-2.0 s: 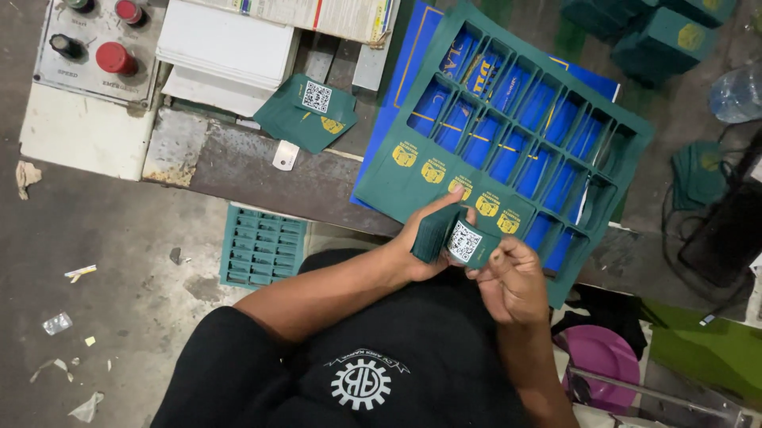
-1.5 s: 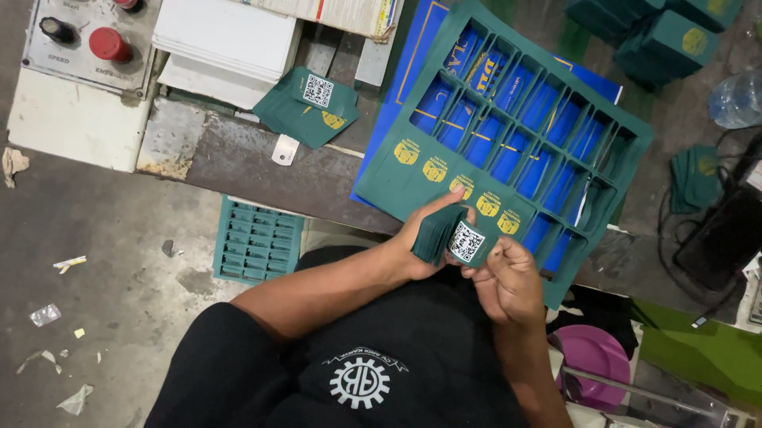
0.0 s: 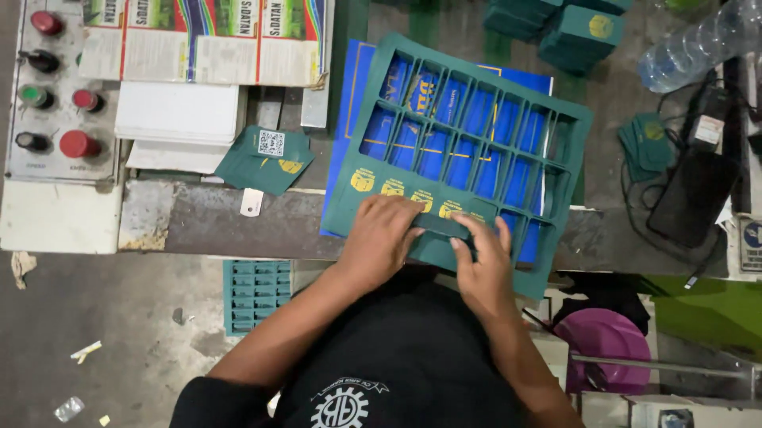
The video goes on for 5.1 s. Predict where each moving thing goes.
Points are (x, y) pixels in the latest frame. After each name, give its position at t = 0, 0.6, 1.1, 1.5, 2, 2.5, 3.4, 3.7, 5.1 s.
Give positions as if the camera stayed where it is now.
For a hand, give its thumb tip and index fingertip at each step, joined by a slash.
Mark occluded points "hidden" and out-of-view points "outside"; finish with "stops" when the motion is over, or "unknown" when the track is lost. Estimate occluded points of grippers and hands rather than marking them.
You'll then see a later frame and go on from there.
stack of green tags with yellow logo: (438, 226) (451, 216) (452, 29) (461, 15) (464, 16) (451, 5) stops
left hand: (422, 233)/(423, 204) (427, 202)/(427, 207) (426, 20)/(421, 16) (445, 0)/outside (435, 3)/(432, 7) (492, 173)/(478, 170) (472, 181)/(471, 170) (480, 179)/(473, 175) (494, 205)/(469, 194)
right hand: (454, 239)/(455, 218) (489, 231)/(481, 224) (462, 232)/(478, 206) (462, 235)/(472, 217) (466, 234)/(473, 217) (479, 230)/(484, 210) (502, 218)/(503, 222) (503, 209)/(501, 215) (509, 186)/(483, 209)

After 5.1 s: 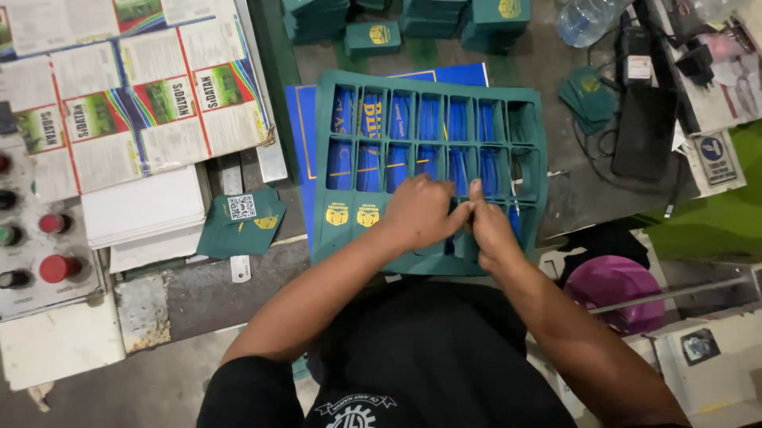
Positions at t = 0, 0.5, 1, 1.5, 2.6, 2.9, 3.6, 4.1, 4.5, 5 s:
stack of green tags with yellow logo: (461, 228) (456, 227) (459, 231) (413, 236) (408, 266) (408, 272) (399, 284) (392, 288) (390, 293) (387, 295)
left hand: (469, 210)/(443, 204) (452, 204)/(434, 204) (460, 223)/(442, 217) (389, 230)/(385, 234) (371, 241)/(372, 235) (368, 235)/(388, 249) (384, 237)/(400, 263) (386, 239)/(400, 267) (385, 241)/(397, 275) (385, 242)/(397, 278)
right hand: (479, 183)/(461, 210) (480, 213)/(471, 202) (503, 202)/(487, 186) (430, 247)/(426, 213) (417, 272)/(420, 243) (425, 290)/(414, 255) (426, 287)/(413, 265) (424, 291)/(412, 269) (428, 293)/(417, 286) (431, 291)/(416, 290)

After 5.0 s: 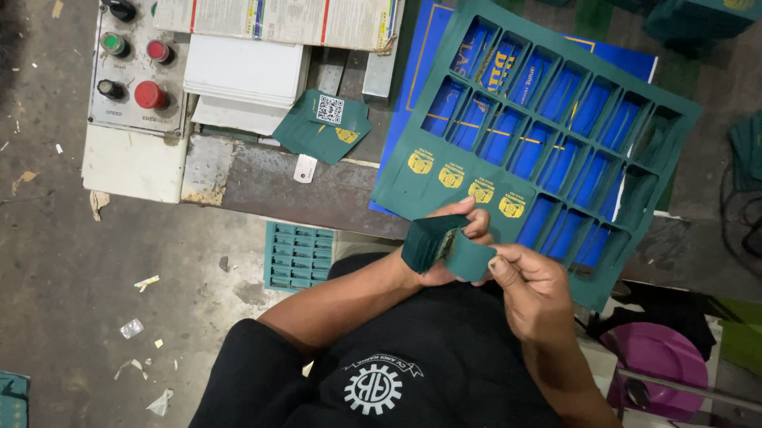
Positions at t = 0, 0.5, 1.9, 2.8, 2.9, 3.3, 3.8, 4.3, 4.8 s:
stack of green tags with yellow logo: (446, 247) (477, 250) (492, 211) (517, 185) (520, 191) (582, 26) outside stops
left hand: (467, 194)/(465, 235) (457, 192)/(469, 222) (452, 220)/(468, 176) (497, 197)/(497, 167) (495, 203)/(505, 170) (453, 165)/(450, 123) (450, 171)/(447, 129) (448, 174)/(446, 133) (457, 170)/(458, 136)
right hand: (496, 261)/(479, 254) (514, 265)/(500, 238) (514, 223)/(525, 187) (514, 214)/(540, 169) (516, 213)/(541, 165) (604, 38)/(605, 27) outside outside (601, 126)/(602, 121)

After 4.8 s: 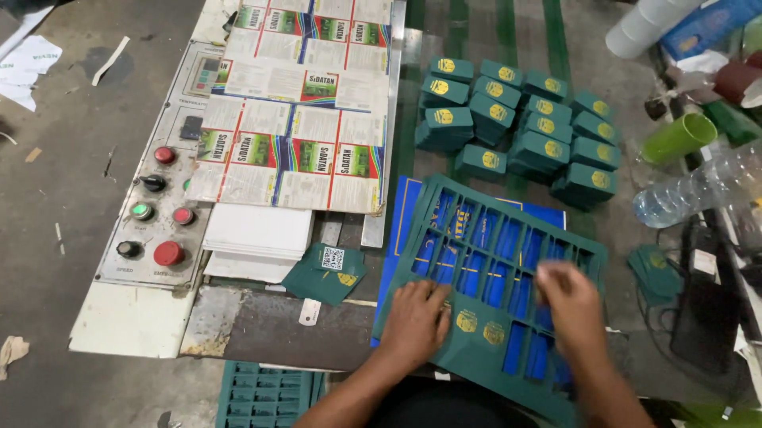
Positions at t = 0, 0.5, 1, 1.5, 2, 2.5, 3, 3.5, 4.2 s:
stack of green tags with yellow logo: (489, 344) (489, 344) (489, 344) (489, 344) (503, 341) (498, 337) (504, 339) (513, 341) (532, 343)
stack of green die-cut grid sheets: (494, 291) (494, 291) (494, 291) (494, 291) (494, 291) (500, 287) (509, 290) (520, 293) (510, 295)
left hand: (445, 311)/(444, 284) (455, 321)/(455, 296) (457, 319)/(455, 293) (458, 322)/(454, 295) (462, 317)/(455, 294) (467, 319)/(464, 291) (462, 315)/(464, 289) (485, 340)/(491, 303) (519, 360)/(481, 344)
right hand: (540, 274)/(539, 270) (532, 353)/(526, 338) (513, 346)/(511, 344) (509, 341)/(510, 342) (506, 337)/(510, 338) (519, 307)/(493, 319) (522, 308)/(492, 314) (518, 304)/(496, 327) (517, 304)/(484, 312)

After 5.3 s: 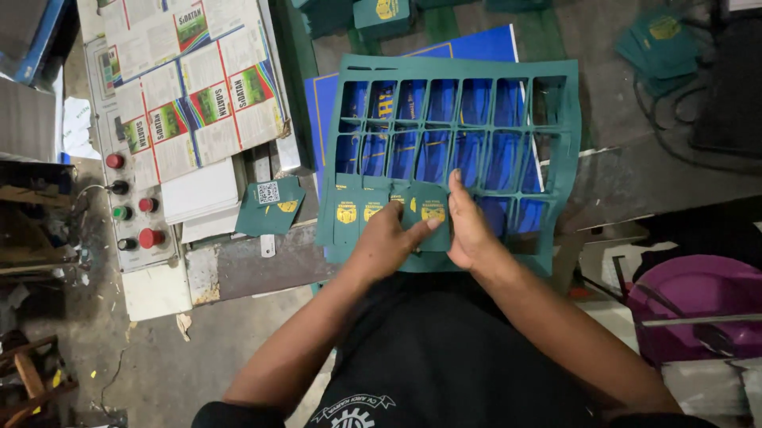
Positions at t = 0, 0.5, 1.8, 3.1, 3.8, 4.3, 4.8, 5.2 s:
stack of green tags with yellow logo: (429, 216) (424, 215) (422, 208) (408, 221) (412, 207) (425, 199) (425, 181) (442, 218)
left hand: (434, 222)/(410, 225) (437, 211)/(419, 208) (424, 226)/(416, 190) (417, 212)/(421, 205) (427, 204)/(421, 205) (422, 212)/(414, 188) (416, 207)/(411, 188) (458, 246)/(427, 190)
right hand: (458, 174)/(415, 191) (447, 182)/(421, 200) (447, 181)/(427, 189) (436, 197)/(427, 205) (434, 207)/(427, 207) (446, 178)/(423, 199) (450, 167)/(431, 190) (450, 168)/(428, 182)

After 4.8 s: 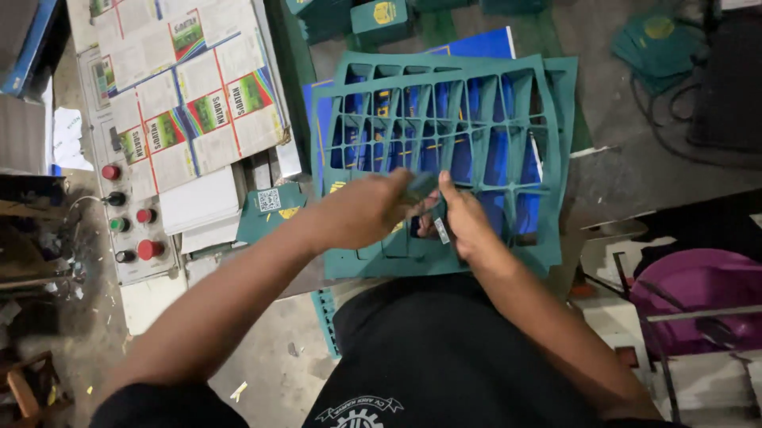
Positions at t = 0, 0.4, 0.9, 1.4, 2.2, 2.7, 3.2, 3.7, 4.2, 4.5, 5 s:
stack of green tags with yellow logo: (420, 190) (438, 227) (424, 200) (399, 214) (374, 211) (375, 223) (354, 243) (376, 234) (421, 223) (431, 219) (396, 217)
stack of green die-cut grid sheets: (443, 164) (431, 174) (395, 178) (364, 188) (364, 188) (364, 188) (364, 188) (364, 188) (402, 189) (417, 184) (402, 187)
single green tag with yellow logo: hidden hidden hidden hidden (405, 224) (423, 234) (447, 254) (493, 269) (443, 284) (454, 286) (447, 250)
left hand: (412, 216)/(407, 198) (454, 254)/(422, 199) (422, 235)/(403, 200) (398, 231)/(380, 204) (389, 236)/(377, 206) (387, 235)/(377, 219) (351, 232)/(366, 228) (389, 245)/(382, 239) (432, 244)/(436, 230) (439, 240)/(440, 221) (390, 205)/(408, 217)
right hand: (446, 176)/(428, 199) (447, 177)/(425, 191) (443, 156)/(421, 179) (478, 192)/(479, 178) (420, 222)/(430, 183) (426, 231)/(439, 191) (443, 247)/(435, 221) (488, 254)/(488, 235) (453, 276)/(453, 256) (461, 283)/(466, 269) (455, 256)/(469, 199)

